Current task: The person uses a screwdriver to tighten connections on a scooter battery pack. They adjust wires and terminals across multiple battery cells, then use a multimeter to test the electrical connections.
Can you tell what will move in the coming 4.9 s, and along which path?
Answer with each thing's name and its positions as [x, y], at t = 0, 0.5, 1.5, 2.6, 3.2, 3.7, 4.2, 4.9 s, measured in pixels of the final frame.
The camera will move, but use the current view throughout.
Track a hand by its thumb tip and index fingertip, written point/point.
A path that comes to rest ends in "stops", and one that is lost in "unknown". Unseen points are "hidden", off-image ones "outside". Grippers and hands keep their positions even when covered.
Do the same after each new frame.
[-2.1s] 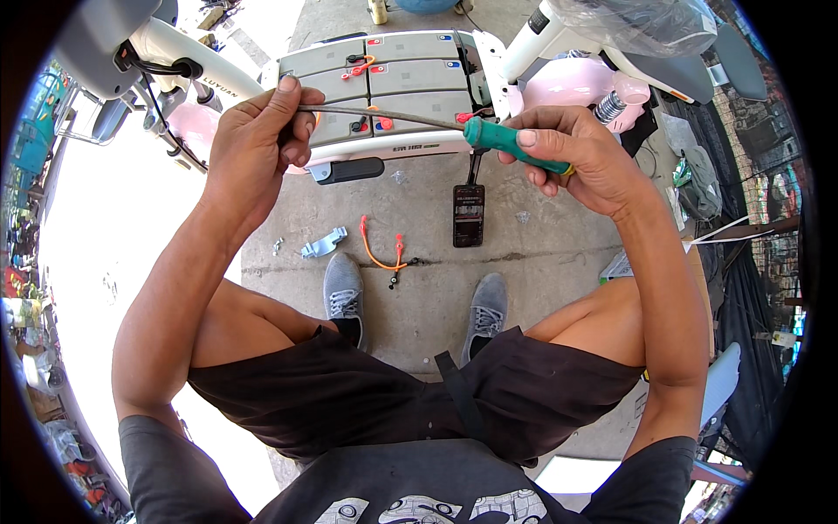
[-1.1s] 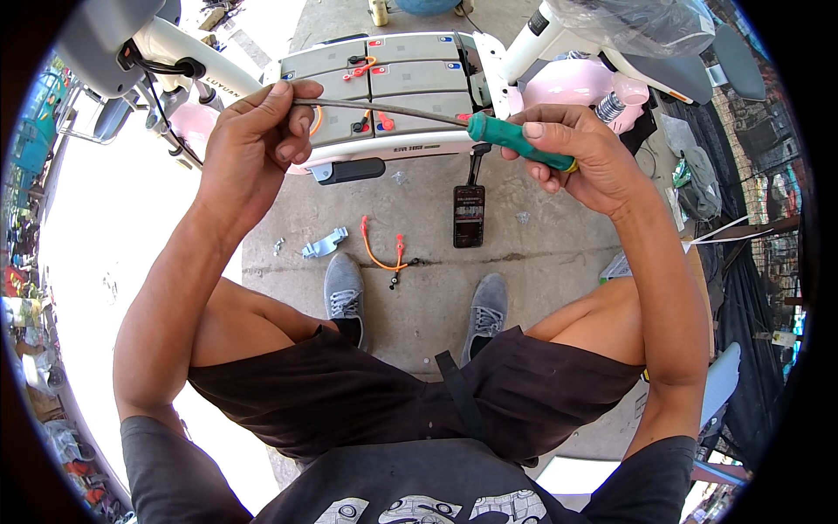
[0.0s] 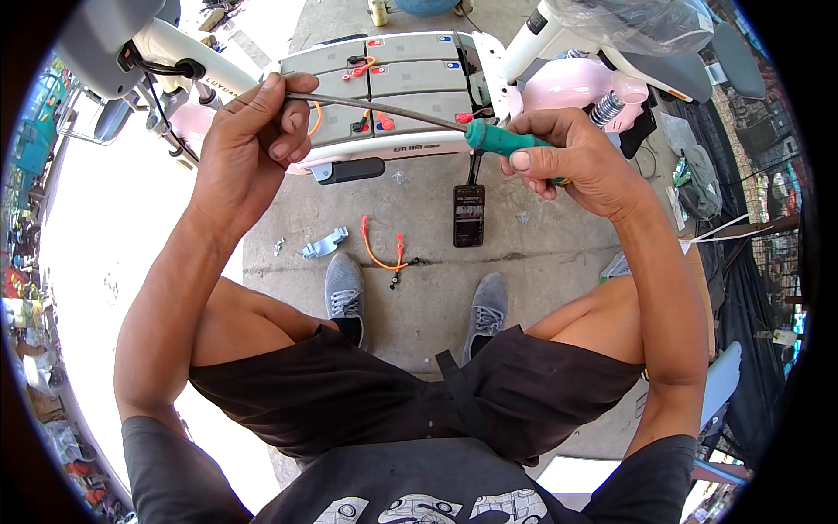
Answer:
green-handled screwdriver: [470, 131] [470, 131] [468, 131] [466, 131] [465, 132] [469, 127] [480, 95] [461, 76]
small metal screw: hidden hidden hidden [275, 93] [269, 94] [282, 81] [340, 42] [357, 39]
right hand: [513, 160]/[500, 145] [513, 159]/[499, 145] [511, 158]/[497, 148] [512, 158]/[495, 151] [516, 158]/[495, 149] [516, 150]/[498, 144] [516, 114]/[504, 117] [484, 87]/[484, 92]

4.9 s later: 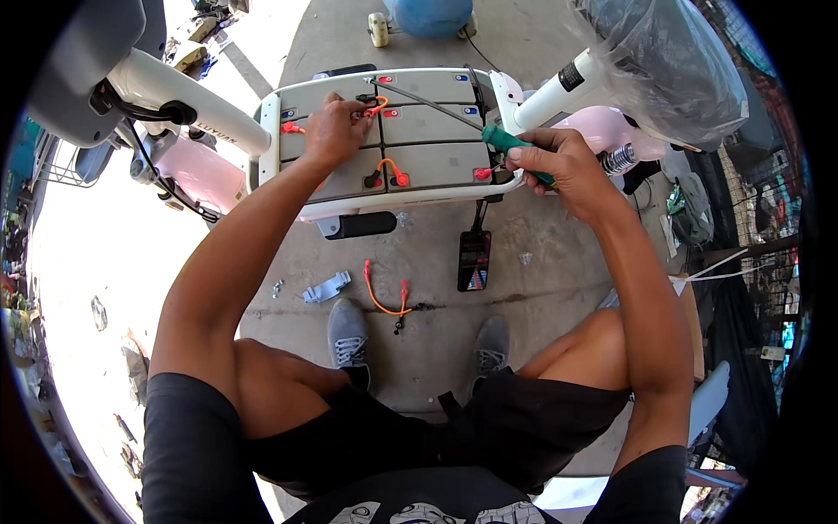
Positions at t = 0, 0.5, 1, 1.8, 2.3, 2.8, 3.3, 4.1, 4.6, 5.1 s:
green-handled screwdriver: [486, 132] [475, 130] [462, 134] [426, 91] [359, 50] [350, 50] stops
small metal screw: [372, 80] [366, 93] [368, 109] hidden hidden hidden hidden hidden hidden hidden
right hand: [513, 151]/[508, 150] [498, 147]/[499, 147] [482, 149]/[487, 151] [456, 90]/[473, 66] [356, 31]/outside [339, 27]/outside [319, 26]/outside [325, 28]/outside stops

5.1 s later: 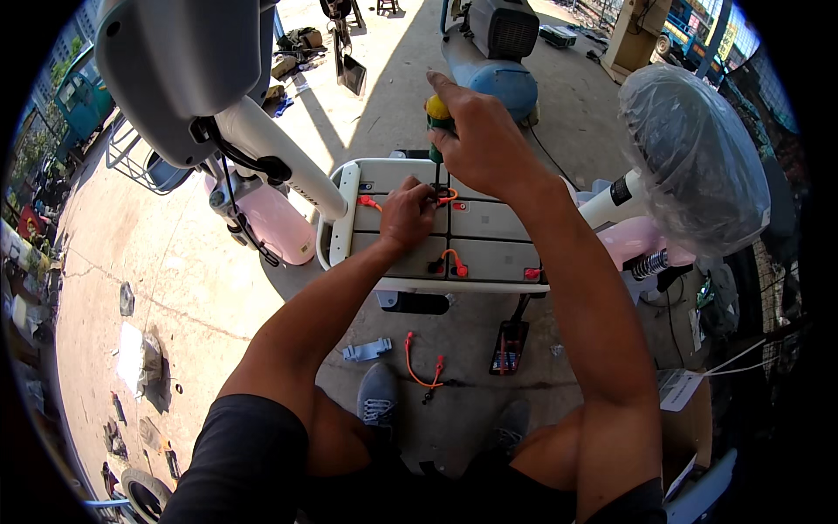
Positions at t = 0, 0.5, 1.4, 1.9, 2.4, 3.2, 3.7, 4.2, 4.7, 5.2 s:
right hand: [424, 125]/[432, 81] [418, 130]/[420, 78] [415, 129]/[428, 79] [424, 129]/[429, 78] [425, 133]/[430, 84] [425, 132]/[421, 89] [433, 141]/[427, 101] [424, 133]/[421, 93] [423, 137]/[420, 94] [434, 140]/[432, 97]

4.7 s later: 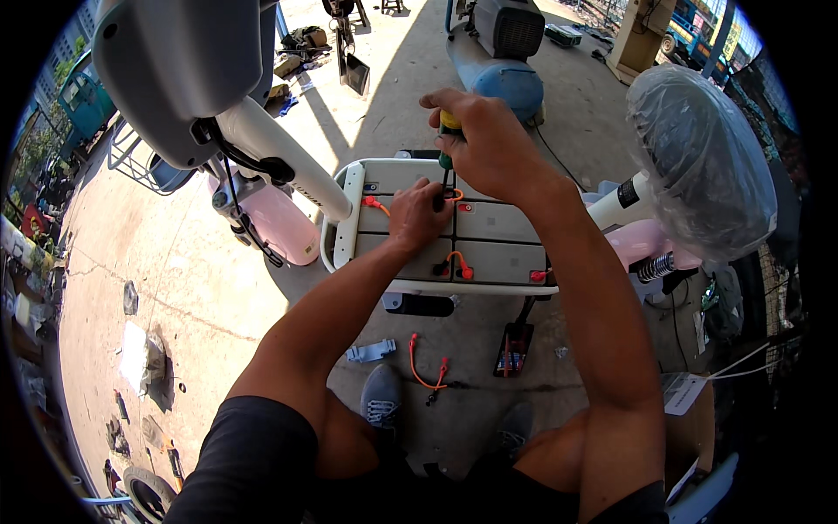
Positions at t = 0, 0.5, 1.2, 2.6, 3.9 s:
right hand: [429, 137]/[426, 94] [440, 140]/[437, 96] [442, 132]/[439, 102] [429, 99]/[416, 99] [447, 97]/[438, 97]

